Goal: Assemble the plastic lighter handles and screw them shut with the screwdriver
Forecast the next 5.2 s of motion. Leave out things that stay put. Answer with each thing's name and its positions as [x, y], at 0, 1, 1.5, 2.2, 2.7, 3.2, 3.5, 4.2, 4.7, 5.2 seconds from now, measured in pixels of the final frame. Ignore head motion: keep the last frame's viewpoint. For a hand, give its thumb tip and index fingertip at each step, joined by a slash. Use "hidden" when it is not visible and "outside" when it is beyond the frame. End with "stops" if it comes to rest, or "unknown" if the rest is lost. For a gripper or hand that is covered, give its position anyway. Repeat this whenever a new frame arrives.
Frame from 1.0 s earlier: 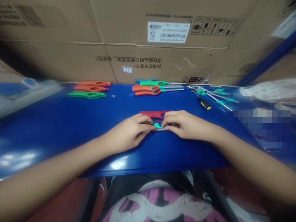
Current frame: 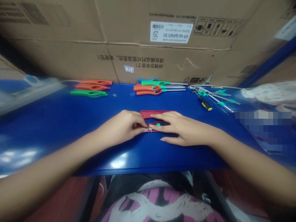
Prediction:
red handle cover shell: [155, 114] [155, 114] [155, 114] [157, 113] [160, 116] [161, 117] [161, 121] [158, 125] stops
left hand: [148, 130]/[149, 130] [149, 132]/[148, 130] [150, 133]/[150, 131] [152, 130]/[151, 127] [149, 121]/[154, 108] [151, 124]/[154, 114] [152, 128]/[155, 118] [148, 131]/[152, 126] stops
right hand: [164, 141]/[151, 130] [161, 131]/[157, 131] [156, 130]/[157, 131] [169, 117]/[166, 117] [166, 110]/[168, 111] [167, 124]/[162, 113] [168, 128]/[164, 119] [165, 133]/[163, 124] stops

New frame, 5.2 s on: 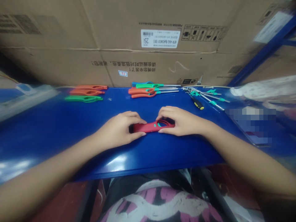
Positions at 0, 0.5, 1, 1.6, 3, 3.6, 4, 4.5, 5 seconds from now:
red lighter body with teal trigger and metal tube: [153, 129] [152, 130] [153, 130] [152, 130] [153, 125] [153, 120] [151, 124] [151, 114] [151, 114]
red handle cover shell: [152, 126] [151, 126] [152, 127] [151, 127] [152, 123] [153, 118] [151, 122] [151, 112] [151, 111]
left hand: [144, 133]/[148, 126] [145, 131]/[148, 126] [145, 134]/[148, 126] [141, 135]/[143, 130] [148, 129]/[146, 127] [144, 123]/[143, 122] [146, 129]/[142, 127] [145, 119]/[144, 115] [138, 120]/[142, 116]
right hand: [160, 132]/[158, 123] [160, 131]/[157, 123] [159, 133]/[157, 124] [160, 132]/[156, 125] [159, 126]/[164, 125] [162, 121]/[166, 120] [160, 125]/[163, 123] [165, 113]/[165, 111] [166, 113]/[166, 111]

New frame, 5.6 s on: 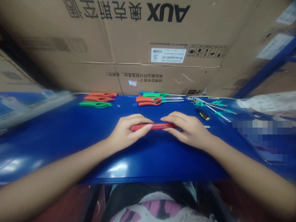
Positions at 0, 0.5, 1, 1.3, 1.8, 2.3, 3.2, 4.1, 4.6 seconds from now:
red lighter body with teal trigger and metal tube: [156, 128] [157, 134] [157, 124] [156, 128] [152, 120] [152, 128] [152, 129] [158, 128] [159, 128]
red handle cover shell: [156, 125] [156, 133] [156, 123] [155, 126] [151, 119] [151, 126] [151, 127] [157, 126] [159, 125]
left hand: [152, 127]/[153, 124] [154, 139]/[159, 132] [149, 127]/[151, 122] [152, 134]/[153, 127] [149, 126]/[149, 121] [154, 134]/[151, 132] [154, 133]/[151, 133] [151, 130]/[151, 127] [150, 125]/[150, 124]
right hand: [166, 130]/[161, 121] [165, 134]/[163, 133] [171, 123]/[172, 122] [166, 127]/[167, 126] [177, 113]/[175, 112] [169, 127]/[165, 124] [170, 126]/[165, 125] [169, 131]/[172, 129] [171, 127]/[175, 128]

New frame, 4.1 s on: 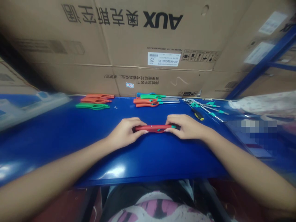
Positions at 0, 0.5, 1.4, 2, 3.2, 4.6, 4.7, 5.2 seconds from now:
red lighter body with teal trigger and metal tube: [155, 129] [156, 128] [155, 131] [157, 131] [160, 136] stops
black and yellow screwdriver: [198, 115] [198, 115] [192, 110] [188, 106] [119, 104] [119, 96] [119, 95] [127, 98]
left hand: [148, 131]/[149, 128] [147, 126]/[147, 125] [147, 136]/[150, 125] [149, 135]/[152, 127] [105, 107]/[113, 101] [118, 108]/[118, 106] [117, 107]/[117, 107] [115, 109]/[116, 109]
right hand: [166, 131]/[168, 129] [168, 128]/[171, 128] [186, 115]/[186, 108] [181, 105]/[182, 107] [127, 107]/[127, 103] [130, 98]/[131, 94] [130, 97]/[132, 94] [140, 99]/[142, 95]

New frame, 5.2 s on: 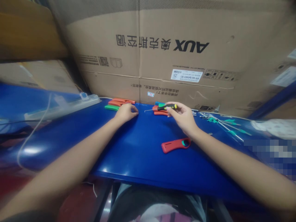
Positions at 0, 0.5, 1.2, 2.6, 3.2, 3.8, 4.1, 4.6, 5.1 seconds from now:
black and yellow screwdriver: [166, 107] [196, 115] [194, 121] [195, 120] [201, 122] [211, 111] [203, 115] [196, 123] [194, 126]
tiny metal screw: [145, 112] [164, 123] [166, 130] [169, 136] [173, 139] [179, 133] [183, 140] [181, 142] [179, 143]
left hand: [137, 113]/[138, 113] [164, 119]/[163, 130] [168, 126]/[167, 134] [171, 139]/[170, 140] [173, 142]/[171, 143] [173, 152]/[173, 136] [174, 150]/[178, 141] [179, 153]/[183, 143] [179, 152]/[183, 144]
right hand: [166, 108]/[166, 104] [200, 111]/[197, 110] [198, 117]/[196, 117] [198, 115]/[198, 112] [203, 121]/[204, 107] [207, 114]/[215, 95] [195, 121]/[203, 99] [189, 130]/[197, 111] [187, 134]/[193, 115]

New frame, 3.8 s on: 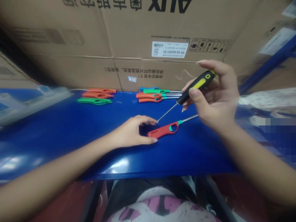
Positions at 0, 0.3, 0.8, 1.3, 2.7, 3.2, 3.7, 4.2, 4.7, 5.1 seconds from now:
red lighter body with teal trigger and metal tube: [164, 131] [168, 130] [170, 131] stops
black and yellow screwdriver: [193, 89] [183, 96] [178, 107] [176, 112] [170, 109] [175, 112] [169, 108] [173, 113] [170, 109] [168, 113]
tiny metal screw: [157, 123] [162, 131] [161, 132] [160, 133] hidden hidden hidden hidden hidden hidden
left hand: [157, 142]/[158, 124] [159, 139]/[164, 128] [164, 141]/[169, 130] [164, 140]/[168, 132] stops
right hand: [188, 94]/[198, 67] [174, 105]/[183, 74] [170, 116]/[178, 92] [169, 121]/[174, 98] [174, 106]/[164, 94] [168, 119]/[164, 102] [174, 109]/[162, 92] [171, 114]/[165, 101] [176, 109]/[164, 95] [173, 113]/[160, 99]

